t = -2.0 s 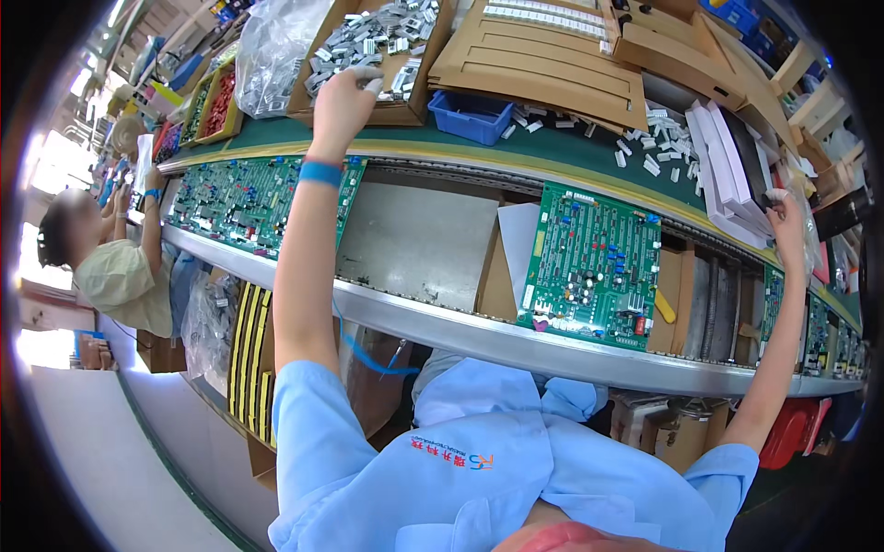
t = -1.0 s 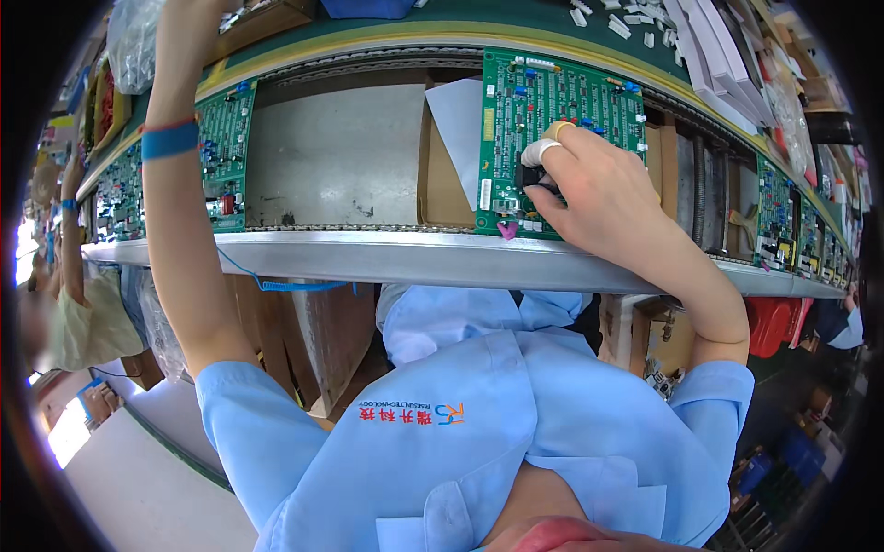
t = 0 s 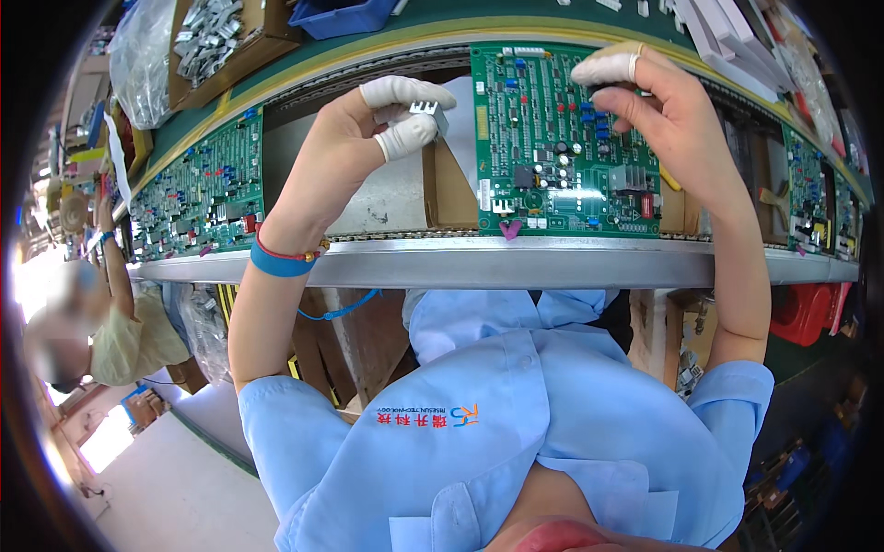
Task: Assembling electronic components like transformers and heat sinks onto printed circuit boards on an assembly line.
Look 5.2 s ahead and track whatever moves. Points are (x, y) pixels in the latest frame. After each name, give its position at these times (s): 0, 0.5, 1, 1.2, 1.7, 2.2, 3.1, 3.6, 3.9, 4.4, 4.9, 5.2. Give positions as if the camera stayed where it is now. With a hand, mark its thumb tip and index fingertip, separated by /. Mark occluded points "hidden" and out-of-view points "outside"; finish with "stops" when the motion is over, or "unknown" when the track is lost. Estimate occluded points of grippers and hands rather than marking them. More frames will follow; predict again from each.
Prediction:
small aluminium heat sink: (430, 119) (510, 176) (515, 176) (521, 178) stops
small aluminium heat sink: (432, 185) (524, 209) stops
black IC chip: (605, 91) (643, 103) (635, 107) (638, 108) (630, 103) (635, 95) hidden hidden hidden hidden hidden hidden
left hand: (439, 131)/(445, 104) (485, 190)/(489, 163) (491, 194)/(495, 171) (492, 194)/(506, 167) (477, 163)/(491, 134) (273, 68)/(273, 53) (296, 124)/(298, 106) (326, 128)/(327, 106) (493, 228)/(511, 205) (485, 208)/(498, 163) (451, 178)/(470, 146) outside
right hand: (599, 102)/(584, 76) (634, 117)/(632, 84) (631, 131)/(630, 94) (629, 125)/(629, 92) (634, 110)/(616, 88) (639, 109)/(623, 78) outside (752, 137)/(756, 112) (800, 199)/(807, 180) unknown

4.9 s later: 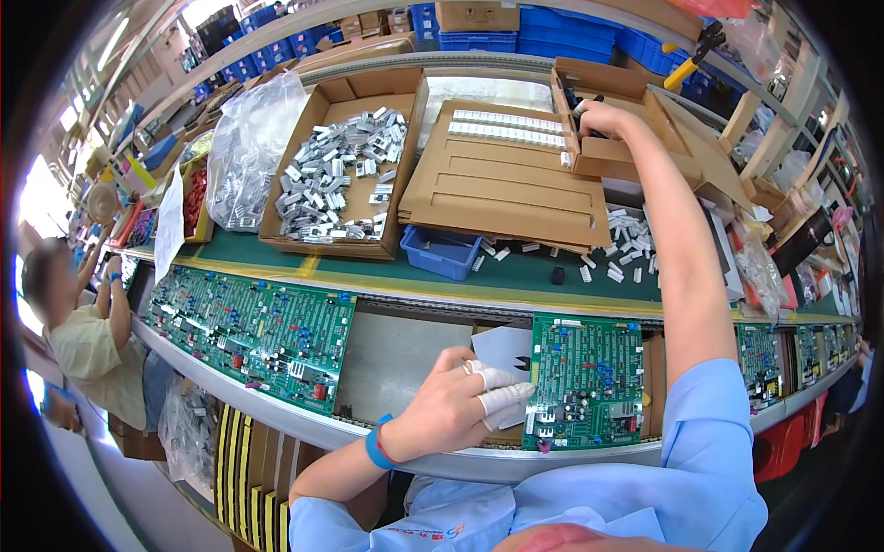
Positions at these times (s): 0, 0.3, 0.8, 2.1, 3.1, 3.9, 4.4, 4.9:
white rectangular component: hidden hidden (541, 145) (491, 358) (512, 392) (580, 425) (583, 430) (586, 436)
dark cylindrical capacitor: hidden hidden (625, 106) (585, 403) (583, 422) stops
dark cylindrical capacitor: hidden hidden (636, 113) (616, 393) hidden (674, 417) (670, 425) (665, 413)
left hand: (507, 408)/(527, 392) (457, 211)/(468, 186) (546, 166)/(536, 156) (481, 365)/(487, 328) (507, 400)/(510, 369) (581, 424)/(584, 416) (576, 425)/(576, 421) (582, 434)/(585, 426)
right hand: (577, 135)/(573, 119) (589, 127)/(584, 120) (624, 98)/(621, 98) (595, 406)/(586, 391) (583, 434)/(584, 415) (669, 414)/(671, 393) (681, 450)/(691, 422) (656, 418)/(661, 398)

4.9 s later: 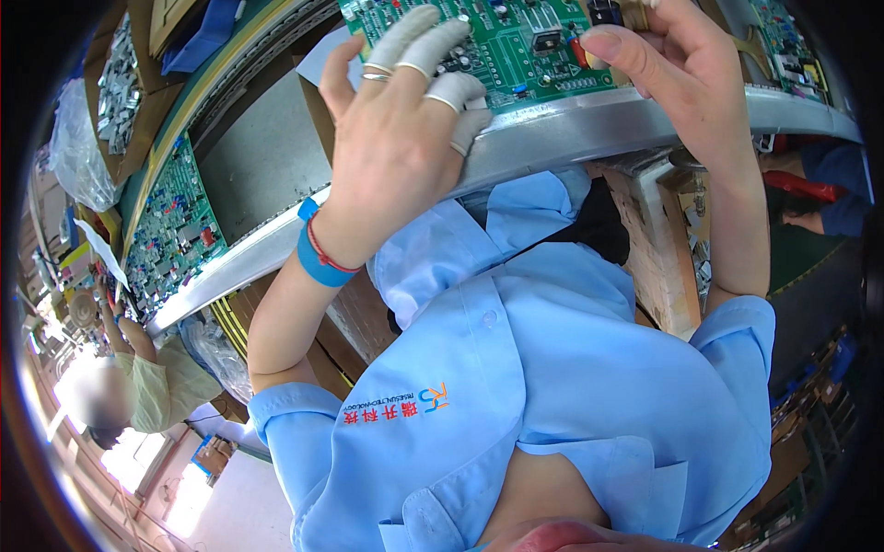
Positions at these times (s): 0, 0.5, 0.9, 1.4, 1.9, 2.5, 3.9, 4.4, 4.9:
green circuit board: (182, 218) (182, 218) (182, 218) (199, 206) (264, 121) (300, 100) (327, 92) stops
white rectangular component: (477, 105) (500, 100) (519, 97) stops
dark cylindrical capacitor: (605, 17) (519, 26) (383, 11) outside outside hidden hidden hidden hidden
left hand: (476, 106)/(469, 90) (158, 210)/(136, 202) (164, 261)/(154, 247) (183, 242)/(171, 223) (223, 194)/(213, 157) (251, 174)/(233, 137) (126, 142)/(117, 128) (129, 110)/(135, 96) (111, 127)/(104, 108)
right hand: (585, 26)/outside (539, 22)/outside outside outside outside unknown

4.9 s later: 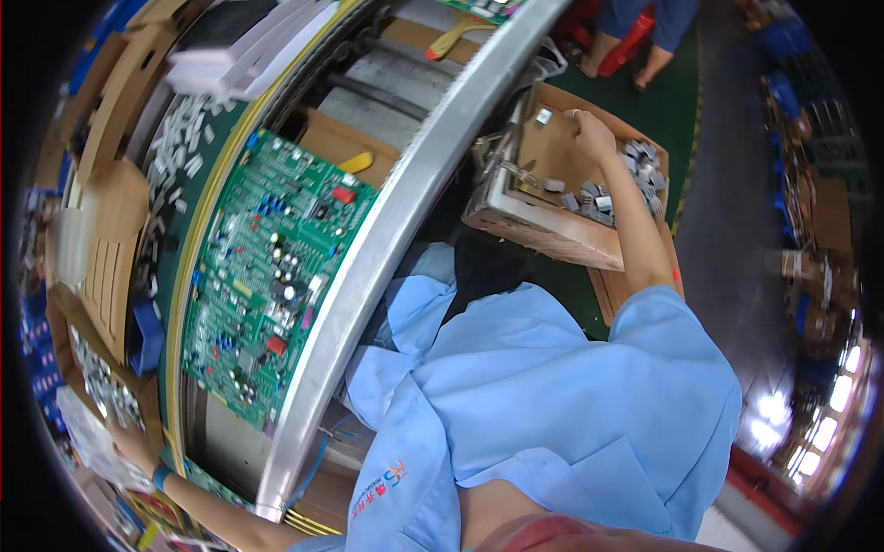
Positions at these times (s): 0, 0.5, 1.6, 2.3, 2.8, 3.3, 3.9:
large finned heat sink: (572, 116) hidden (548, 50) (292, 269) stops
yellow and black transformer: hidden hidden hidden (299, 547) (262, 542) (235, 491) (240, 471)
left hand: (121, 416)/(105, 403) (240, 545)/(224, 549) (296, 500)/(288, 505) outside/(296, 550) outside/(245, 539) (256, 508)/(217, 487) (246, 494)/(218, 459)
right hand: (577, 133)/(570, 115) (537, 115)/(524, 96) (564, 39)/(534, 21) (329, 241)/(301, 236) (327, 245)/(303, 243) stops

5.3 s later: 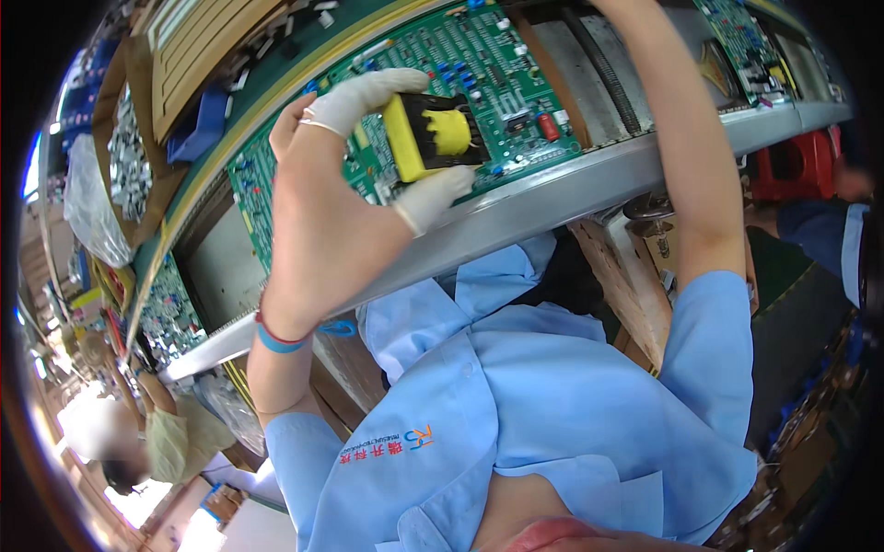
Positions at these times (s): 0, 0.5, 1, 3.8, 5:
yellow and black transformer: (434, 135) (471, 123) (444, 96) hidden (715, 69)
left hand: (438, 180)/(405, 88) (450, 161)/(456, 43) (434, 96)/(412, 66) (563, 125)/(550, 111) (188, 253)/(167, 225)

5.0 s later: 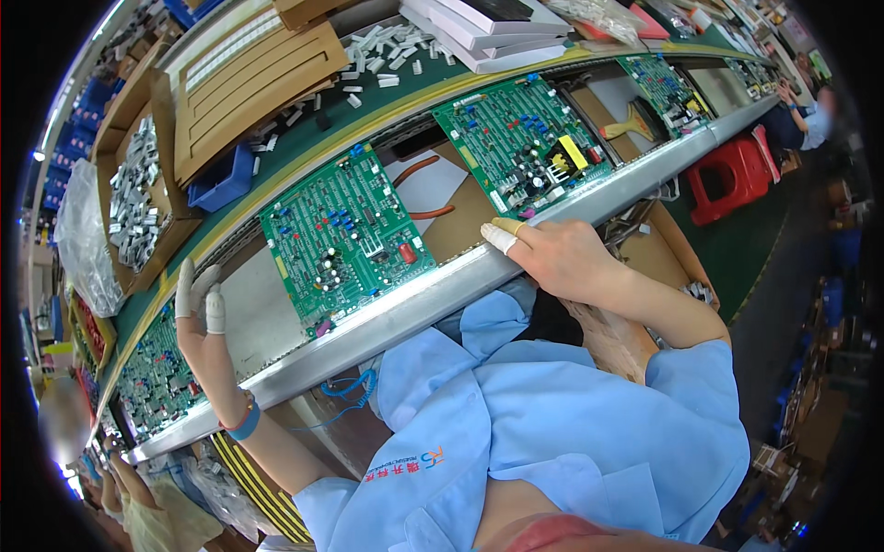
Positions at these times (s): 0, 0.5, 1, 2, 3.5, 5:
green circuit board: (525, 145) (590, 119) (574, 101) stops
small aluminium heat sink: hidden hidden hidden (225, 263) (272, 336) (151, 377)
left hand: (214, 291)/(189, 262) (254, 199)/(245, 166) (275, 146)/(280, 136) (231, 261)/(225, 254) (271, 330)/(271, 323) (151, 374)/(146, 365)
right hand: (530, 255)/(496, 228) (617, 201)/(586, 171) (592, 146)/(574, 128) (301, 166)/(304, 159) (537, 24)/(525, 7) (519, 17)/(516, 11)

